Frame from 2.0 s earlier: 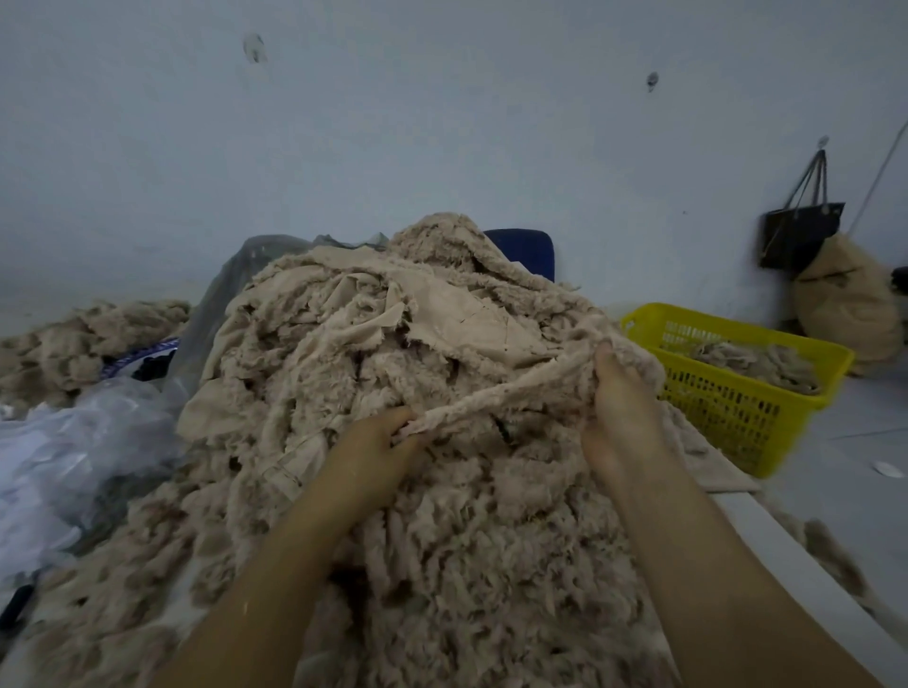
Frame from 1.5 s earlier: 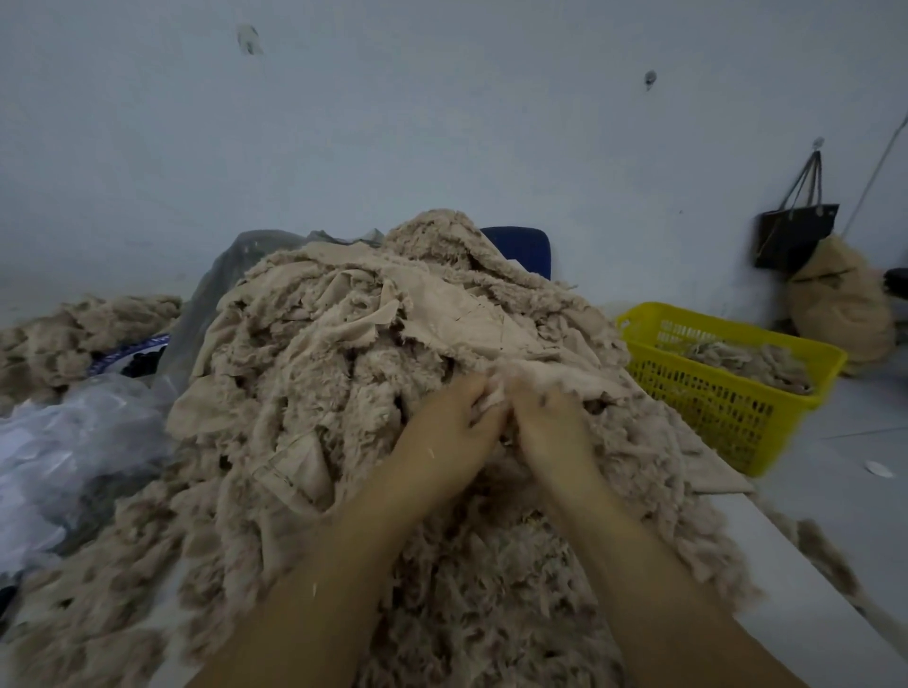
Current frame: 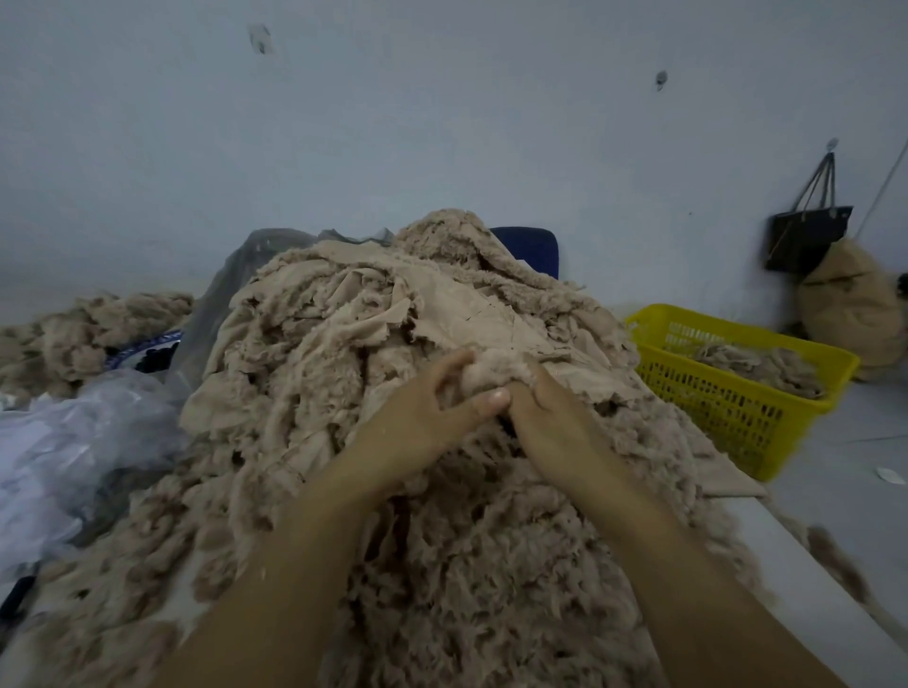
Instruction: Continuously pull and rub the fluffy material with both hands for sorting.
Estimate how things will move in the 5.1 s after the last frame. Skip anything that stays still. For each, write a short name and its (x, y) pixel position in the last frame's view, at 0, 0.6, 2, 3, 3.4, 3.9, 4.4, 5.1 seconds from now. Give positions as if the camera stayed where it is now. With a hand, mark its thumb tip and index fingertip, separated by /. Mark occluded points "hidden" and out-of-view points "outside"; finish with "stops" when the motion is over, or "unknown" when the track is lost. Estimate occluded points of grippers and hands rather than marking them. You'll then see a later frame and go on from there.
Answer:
beige plush fabric strip: (494, 372) (427, 366) (605, 362) hidden hidden hidden hidden hidden
beige plush fabric scrap: hidden hidden hidden (429, 360) (466, 368) (714, 414) hidden hidden
beige plush fabric strip: hidden hidden hidden hidden hidden hidden (454, 392) (506, 401)
left hand: (509, 384)/(488, 363) (412, 290)/(406, 302) (521, 363)/(523, 354) (421, 320)/(441, 328) (461, 330)/(484, 345) (534, 443)/(526, 450) (407, 358)/(412, 360) (467, 369)/(430, 414)
right hand: (505, 377)/(476, 358) (451, 420)/(428, 402) (584, 356)/(570, 352) (422, 399)/(413, 415) (474, 421)/(481, 356) (649, 370)/(597, 386) (510, 393)/(512, 420) (549, 368)/(556, 407)

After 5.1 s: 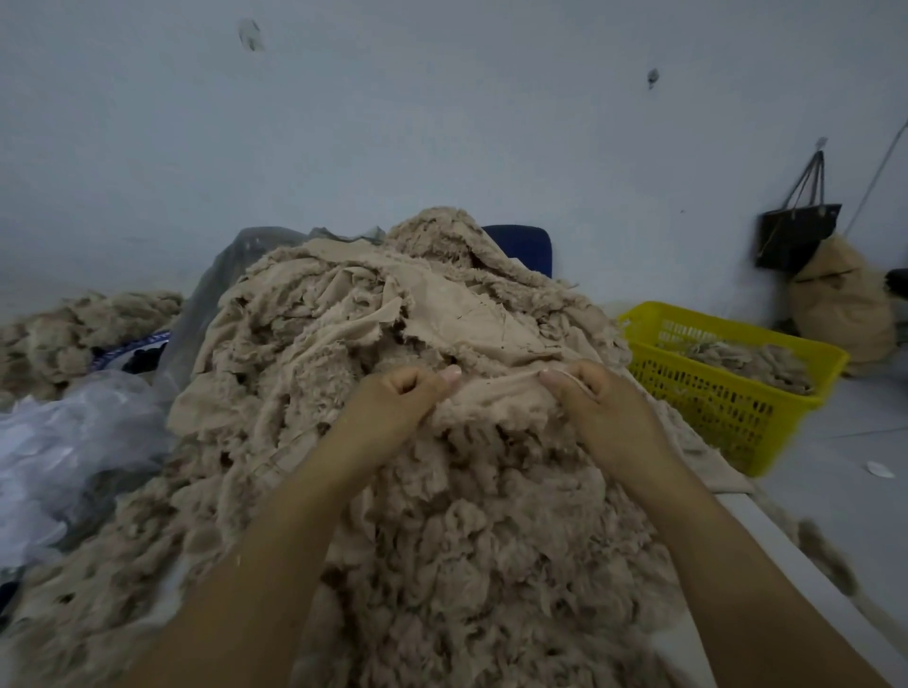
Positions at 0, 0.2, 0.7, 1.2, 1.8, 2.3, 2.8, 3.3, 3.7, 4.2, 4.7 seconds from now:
beige plush fabric strip: (497, 400) (486, 402) (506, 375) (431, 368) (499, 397) (441, 418) (404, 360) (482, 380) (424, 375) (350, 382) (632, 345)
left hand: (457, 368)/(420, 414) (429, 379)/(382, 419) (527, 361)/(519, 365) (405, 340)/(420, 354) (496, 401)/(479, 425) (464, 389)/(464, 394) (358, 312)/(370, 296) (478, 386)/(481, 393) (421, 342)/(458, 348) (357, 341)/(378, 346) (501, 387)/(518, 403)
right hand: (540, 367)/(547, 405) (563, 350)/(572, 395) (499, 346)/(498, 372) (582, 348)/(573, 385) (536, 346)/(527, 372) (610, 363)/(620, 398) (501, 382)/(500, 407) (520, 352)/(499, 371) (435, 409)/(445, 414) (527, 395)/(539, 459) (601, 337)/(571, 356)

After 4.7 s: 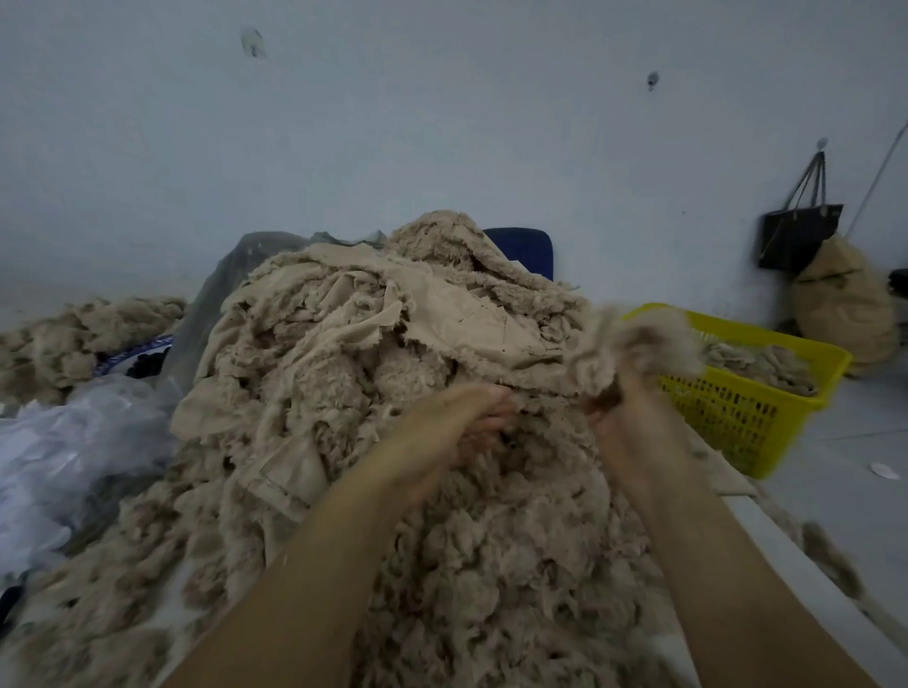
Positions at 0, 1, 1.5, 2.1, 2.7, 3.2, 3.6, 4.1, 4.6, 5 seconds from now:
beige plush fabric sheet: (465, 318) (456, 380) (464, 390) (462, 388) (439, 386) (410, 395) (404, 398) (462, 411) (474, 419) (452, 425)
left hand: (502, 389)/(518, 406) (410, 365)/(431, 369) (454, 353)/(469, 365) (464, 365)/(483, 378) (381, 318)/(405, 310) (335, 333)/(360, 322) (345, 365)/(359, 363) (424, 373)/(474, 388) (397, 364)/(437, 382) (398, 348)/(420, 359)
right hand: (601, 339)/(571, 358) (494, 374)/(519, 411) (471, 411)/(503, 439) (452, 453)/(484, 473) (475, 476)/(509, 493) (475, 417)/(505, 453) (513, 449)/(523, 483) (500, 362)/(476, 384) (531, 344)/(509, 367) (488, 361)/(460, 370)

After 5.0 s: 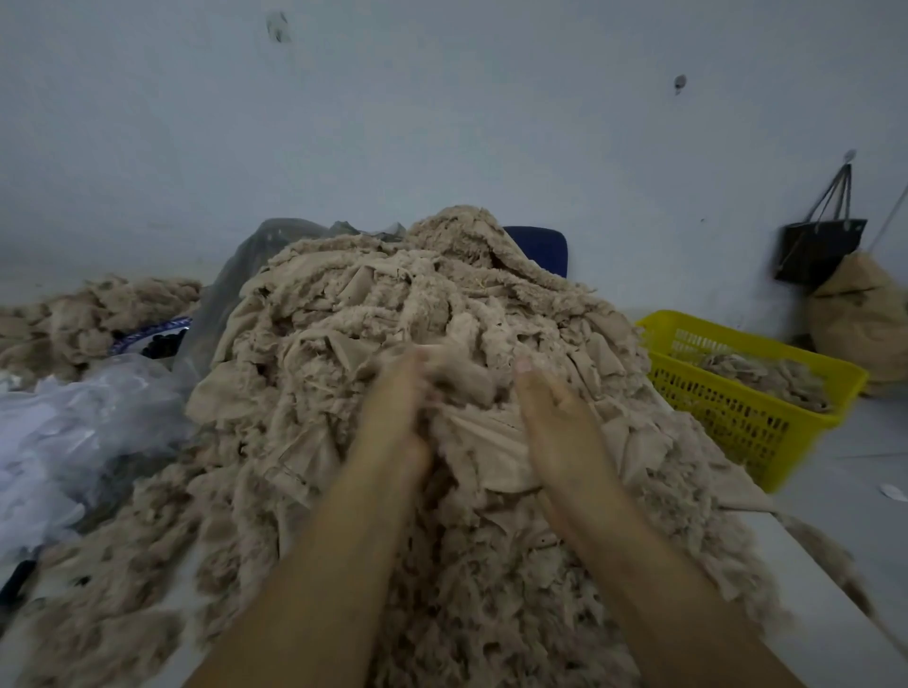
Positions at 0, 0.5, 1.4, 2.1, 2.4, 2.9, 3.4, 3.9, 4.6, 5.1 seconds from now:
beige plush fabric sheet: (480, 426) (564, 406) (505, 403) (479, 426) (482, 446) (509, 452) (510, 457) (506, 456) (524, 470) (524, 470)
long beige plush offcut: hidden hidden hidden hidden hidden hidden (396, 384) (464, 433) (484, 427) (784, 360)
left hand: (421, 342)/(443, 355) (326, 350)/(362, 389) (457, 344)/(491, 365) (325, 277)/(358, 300) (501, 372)/(497, 397) (531, 382)/(523, 390) (442, 336)/(452, 368) (508, 393)/(517, 431) (457, 333)/(517, 373) (434, 361)/(430, 376)
right hand: (515, 361)/(486, 369) (651, 330)/(600, 328) (598, 351)/(585, 343) (512, 417)/(520, 424) (498, 398)/(530, 411) (520, 399)/(522, 400) (591, 420)/(600, 437) (517, 334)/(490, 355) (512, 389)/(493, 389) (681, 342)/(612, 362)

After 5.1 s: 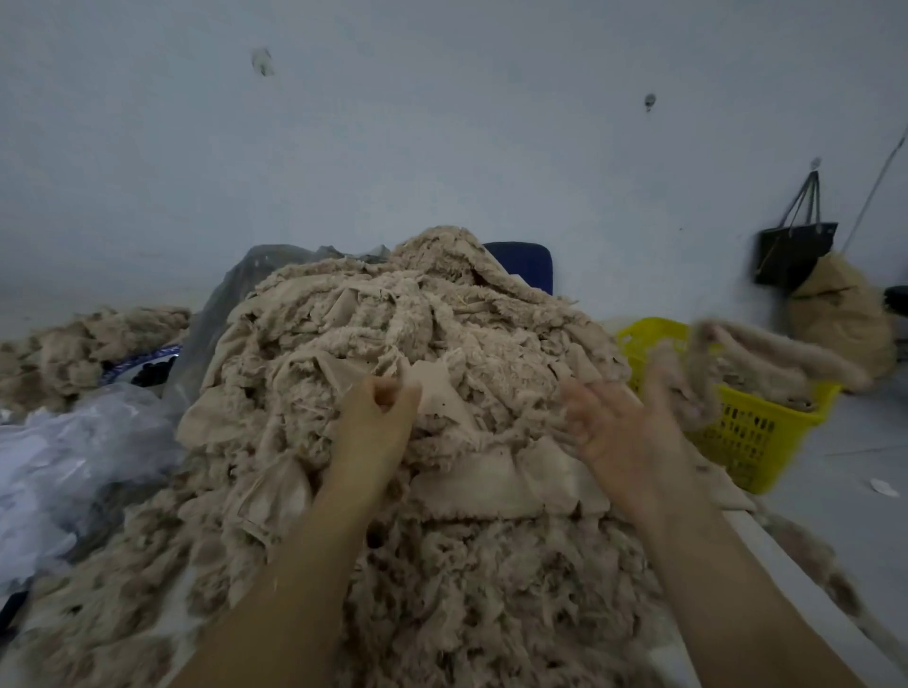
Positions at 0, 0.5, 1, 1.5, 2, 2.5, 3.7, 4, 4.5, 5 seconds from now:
beige plush fabric piece: (433, 397) (402, 355) (446, 389) (516, 389) (495, 421) (502, 406) (472, 431) (451, 412) (426, 410) (486, 427)
left hand: (415, 377)/(412, 392) (283, 281)/(306, 306) (437, 354)/(477, 379) (438, 326)/(484, 368) (424, 355)/(428, 356) (471, 353)/(491, 399) (470, 381)/(475, 401) (389, 351)/(406, 350) (364, 336)/(390, 336) (479, 369)/(483, 394)
right hand: (644, 349)/(584, 371) (525, 442)/(518, 443) (465, 379)/(477, 419) (530, 337)/(505, 345) (522, 346)/(496, 360) (513, 388)/(498, 390) (468, 435)/(475, 448) (545, 421)/(540, 429) (502, 441)/(519, 396) (529, 410)/(527, 423)

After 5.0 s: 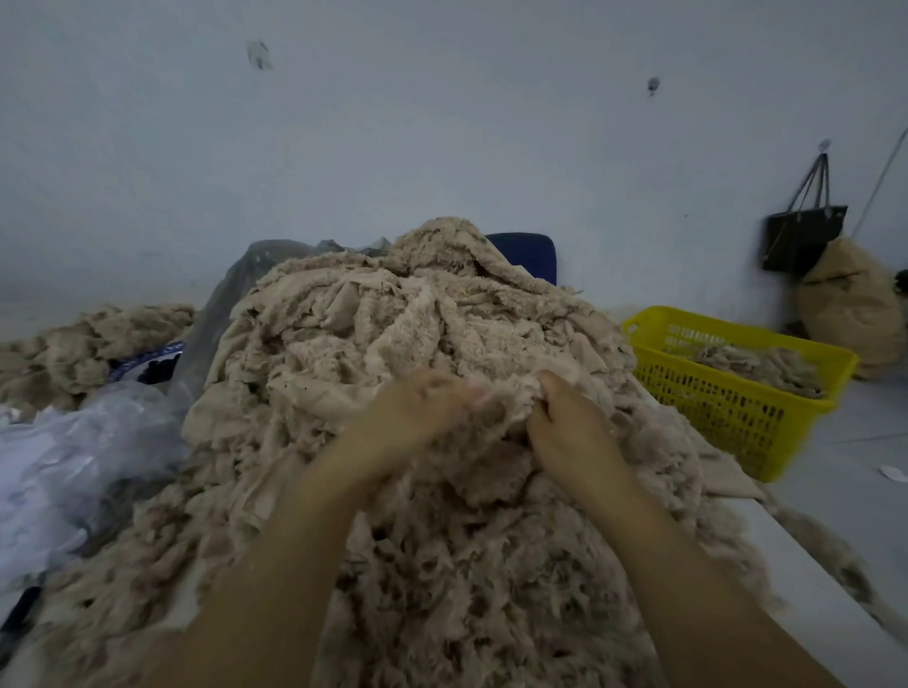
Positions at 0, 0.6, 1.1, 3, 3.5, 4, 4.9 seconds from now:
beige plush fabric piece: (490, 418) (403, 376) (523, 403) (463, 396) (473, 370) (419, 371) (752, 343)
left hand: (481, 360)/(486, 385) (399, 304)/(423, 332) (519, 341)/(543, 363) unknown
right hand: (533, 400)/(531, 414) (552, 432)/(558, 417) (576, 383)/(570, 410) (602, 356)/(594, 388) (453, 398)/(458, 428) (484, 447)/(520, 468) (706, 329)/(636, 342)

